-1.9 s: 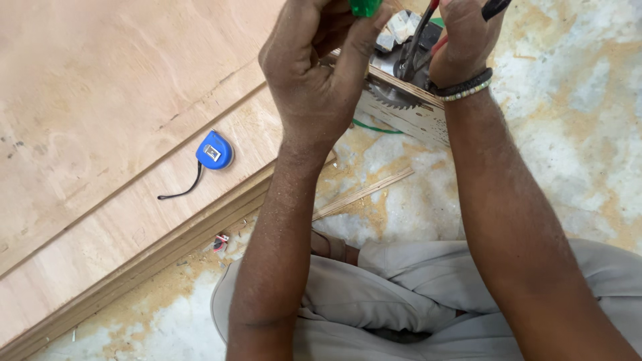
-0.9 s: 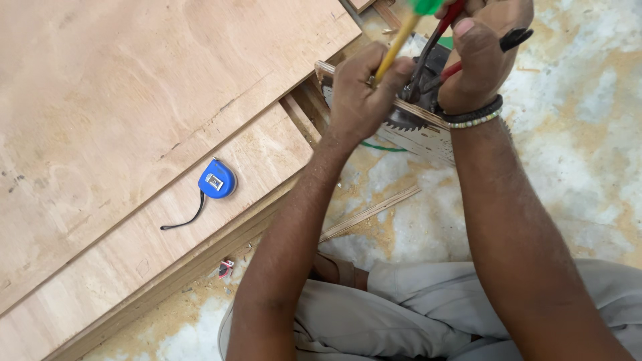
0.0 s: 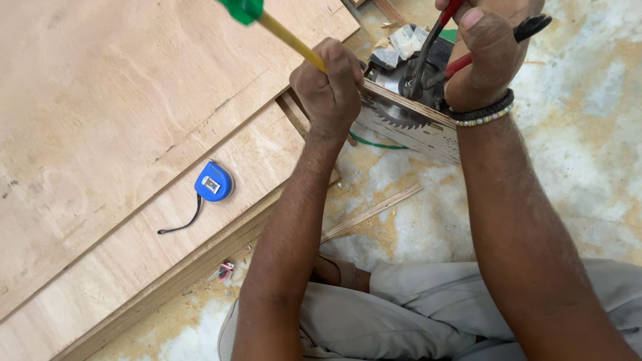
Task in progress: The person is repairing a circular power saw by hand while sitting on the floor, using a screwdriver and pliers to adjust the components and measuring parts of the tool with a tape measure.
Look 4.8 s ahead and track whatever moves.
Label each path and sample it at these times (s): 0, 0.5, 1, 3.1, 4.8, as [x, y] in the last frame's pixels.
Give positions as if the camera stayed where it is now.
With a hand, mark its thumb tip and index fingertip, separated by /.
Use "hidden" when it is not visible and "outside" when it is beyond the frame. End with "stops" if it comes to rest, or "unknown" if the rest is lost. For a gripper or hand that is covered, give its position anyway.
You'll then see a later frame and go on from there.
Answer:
green-handled screwdriver with yellow shaft: [267, 22] [288, 49] [270, 51] [270, 81] [234, 70]
red-handled pincer pliers: [437, 50] [433, 55] [434, 58] hidden [504, 33]
green circular saw with plywood base: [407, 92] [409, 93] [410, 94] [368, 95] [409, 91]
left hand: [333, 47]/[352, 76] [342, 60]/[352, 83] [336, 67]/[354, 84] [346, 85]/[349, 97] [335, 85]/[348, 108]
right hand: [473, 19]/outside [465, 25]/outside [461, 29]/outside [360, 3]/outside [510, 4]/[506, 48]

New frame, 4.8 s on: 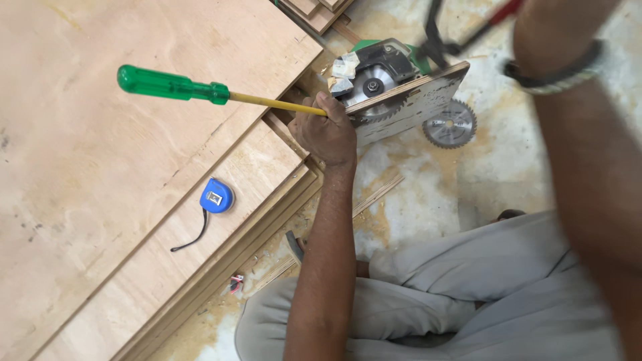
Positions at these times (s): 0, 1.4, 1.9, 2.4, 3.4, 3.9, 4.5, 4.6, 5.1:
green-handled screwdriver with yellow shaft: [235, 96] [239, 113] [237, 100] [244, 99] [236, 97] [252, 81] [247, 88] [244, 85] [242, 81]
red-handled pincer pliers: [456, 28] [448, 158] stops
green circular saw with plywood base: [386, 88] [369, 81] [375, 82] [376, 79] [383, 87] [396, 100] [387, 103] stops
right hand: [454, 5]/[459, 40] [369, 80]/[377, 74] [367, 89]/[374, 83] [376, 87]/[368, 78] [433, 100]/[433, 57] [453, 132]/[450, 116] [392, 111]/[386, 105] [393, 113]/[398, 104] [387, 113]/[390, 103]

